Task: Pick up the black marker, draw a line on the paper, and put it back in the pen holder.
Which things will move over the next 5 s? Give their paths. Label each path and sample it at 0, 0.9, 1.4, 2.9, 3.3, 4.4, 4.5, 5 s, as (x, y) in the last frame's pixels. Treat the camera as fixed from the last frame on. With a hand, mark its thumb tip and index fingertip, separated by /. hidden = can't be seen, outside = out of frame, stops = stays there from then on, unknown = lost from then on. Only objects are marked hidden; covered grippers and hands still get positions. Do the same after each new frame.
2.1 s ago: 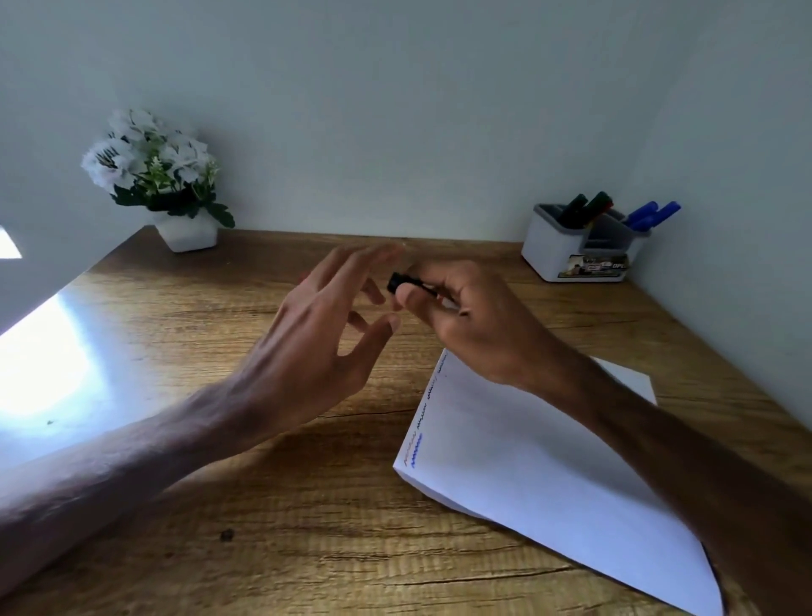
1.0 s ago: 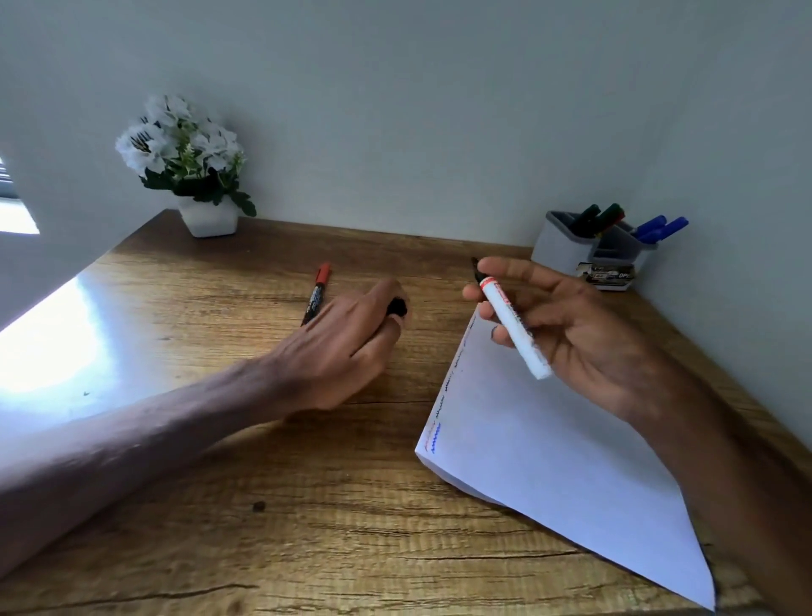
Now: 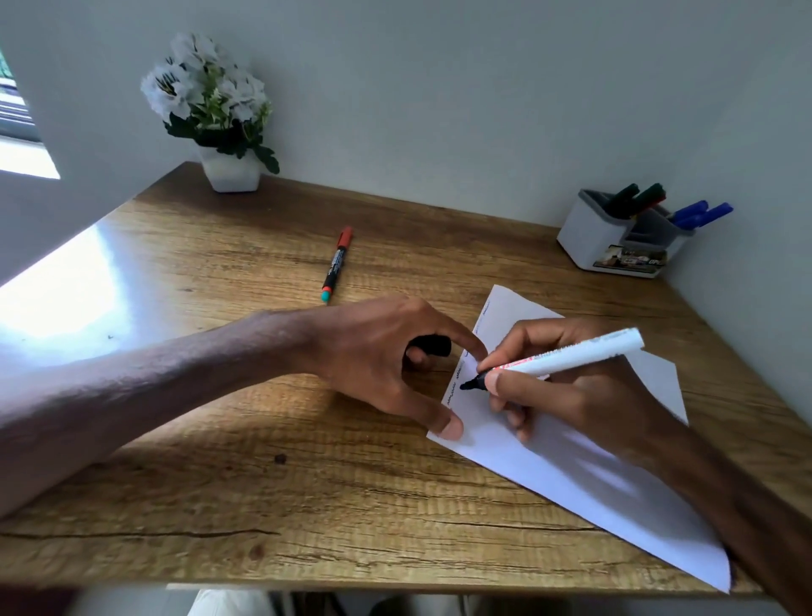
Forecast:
white-barrelled black marker: (558, 358) (541, 373) (541, 370) (579, 335) (601, 326) (580, 308) (589, 310) (614, 275)
black marker cap: (433, 344) (425, 347) (425, 349) (439, 320) (458, 307) (490, 314) (501, 317) (540, 281)
left hand: (465, 425)/(499, 344) (463, 430)/(500, 346) (466, 426)/(501, 348) (472, 332)/(489, 327) (453, 311)/(475, 312) (469, 325)/(488, 307) (480, 325)/(500, 316) (496, 295)/(511, 281)
right hand: (478, 383)/(487, 377) (472, 399)/(478, 399) (472, 390)/(480, 393) (506, 326)/(507, 318) (542, 293)/(523, 298) (542, 293)/(520, 305) (540, 300)/(523, 313) (576, 273)/(566, 269)

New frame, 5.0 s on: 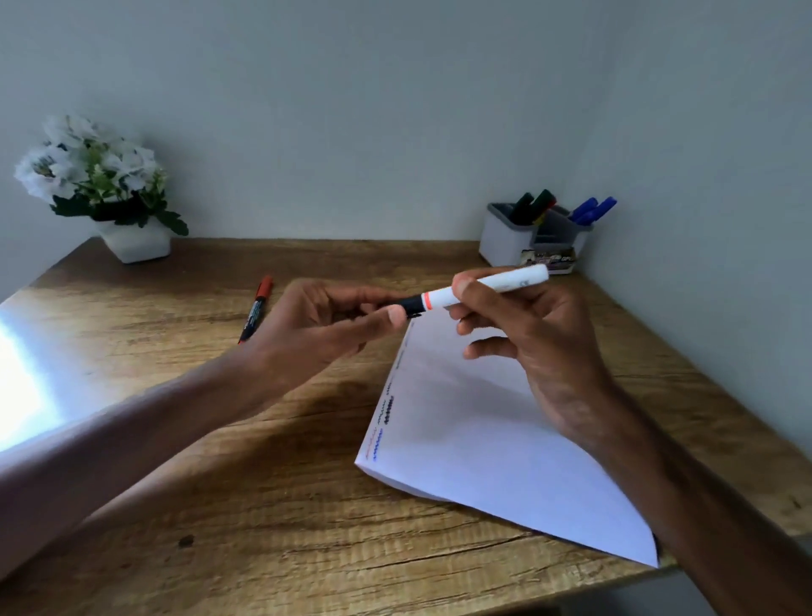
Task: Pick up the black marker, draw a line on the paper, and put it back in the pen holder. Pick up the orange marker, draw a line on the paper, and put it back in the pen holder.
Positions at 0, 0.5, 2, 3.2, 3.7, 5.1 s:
white-barrelled black marker: (476, 288) (515, 264) (566, 206) stops
black marker cap: (410, 306) (505, 214) (576, 189) stops
orange marker with black barrel: (254, 312) (254, 312) (254, 312) (292, 322) (398, 314) (461, 302)
orange marker cap: (264, 287) (264, 287) (264, 287) (317, 292) (422, 247) (362, 292)
left hand: (395, 322)/(413, 305) (497, 264)/(498, 253) (505, 342)/(518, 338) (316, 307)/(298, 286) (415, 303)/(395, 273) (365, 298)/(353, 315)
right hand: (466, 287)/(458, 285) (511, 266)/(513, 244) (591, 198)/(587, 166) (411, 329)/(396, 346) (419, 263)/(406, 282) (459, 299)/(431, 270)

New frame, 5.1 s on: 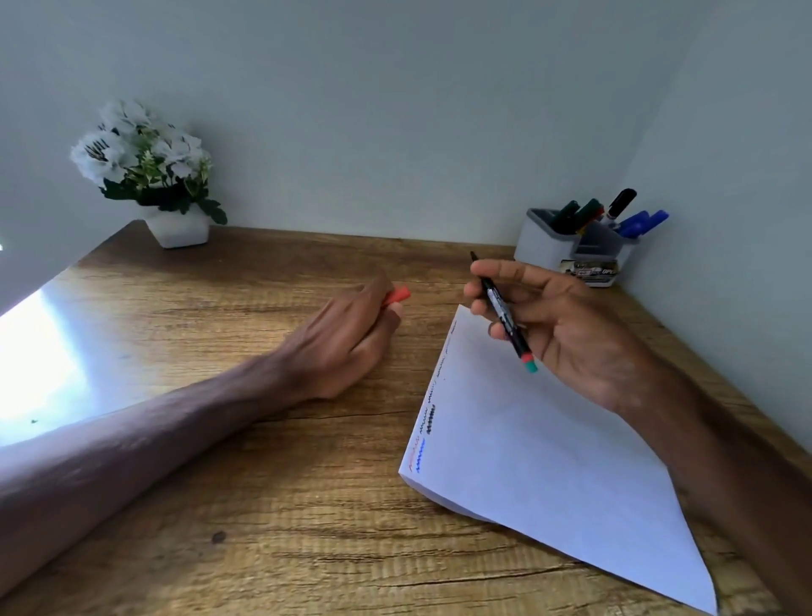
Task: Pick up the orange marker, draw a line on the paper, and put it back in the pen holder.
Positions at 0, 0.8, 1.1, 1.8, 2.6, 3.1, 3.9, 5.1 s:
orange marker with black barrel: (504, 315) (521, 386) (504, 365) (499, 374) (497, 367) (495, 363) (514, 348) (532, 333)
orange marker cap: (398, 296) (425, 341) (424, 338) (419, 336) (420, 335) (419, 334) (418, 335) (411, 296)
left hand: (403, 303)/(389, 319) (436, 448)/(434, 366) (434, 451)/(429, 365) (428, 447)/(424, 360) (430, 449)/(424, 359) (429, 449)/(422, 359) (430, 448)/(426, 361) (410, 307)/(421, 321)
right hand: (499, 311)/(473, 278) (461, 399)/(448, 384) (449, 390)/(446, 396) (443, 404)/(439, 408) (442, 390)/(439, 397) (443, 382)/(441, 391) (456, 363)/(455, 369) (490, 316)/(488, 311)

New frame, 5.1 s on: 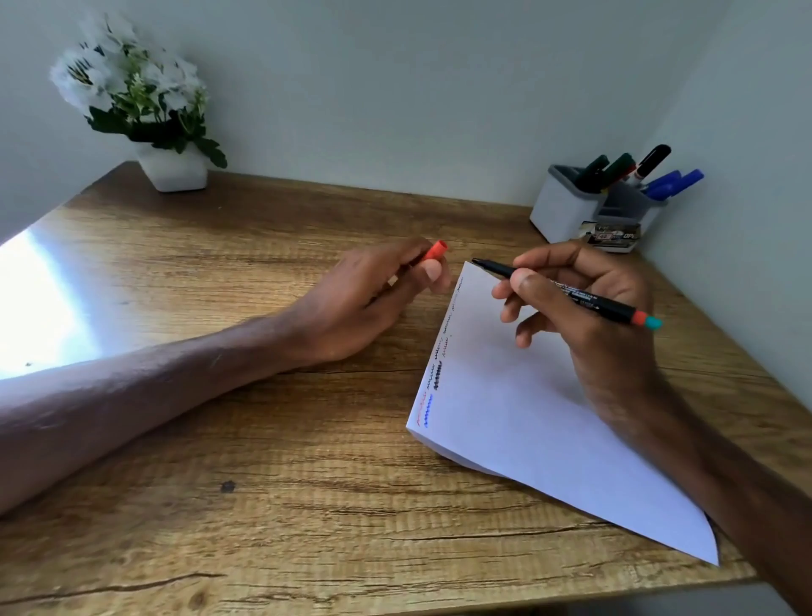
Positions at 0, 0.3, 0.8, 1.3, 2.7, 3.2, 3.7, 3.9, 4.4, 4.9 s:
orange marker with black barrel: (571, 295) (575, 294) (541, 299) (535, 299) (721, 112) (664, 93) (600, 154) (587, 164) (582, 169) (582, 169)
orange marker cap: (434, 251) (434, 272) (460, 294) (457, 294) (776, 61) (706, 53) (609, 138) (591, 155) stops
left hand: (430, 264)/(440, 281) (443, 284)/(454, 264) (453, 296)/(468, 278) (450, 296)/(462, 294) (567, 317)/(580, 297) stops
right hand: (516, 277)/(515, 272) (524, 274)/(517, 275) (490, 292)/(499, 291) (482, 302)/(486, 292) (738, 98)/(797, 38) (696, 68)/(716, 29) (617, 128)/(605, 118) (612, 149)/(594, 139) (616, 146)/(614, 130) (615, 155)/(598, 153)

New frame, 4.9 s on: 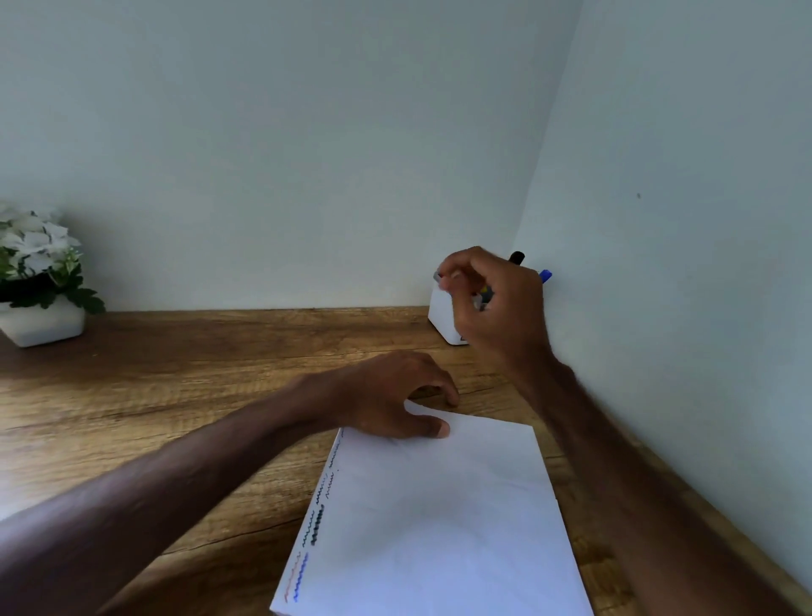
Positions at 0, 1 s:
white sheet of paper: (431, 514) (376, 483)
left hand: (450, 420)/(461, 396) (330, 406)/(335, 379)
right hand: (458, 274)/(445, 274) (338, 467)/(450, 436)

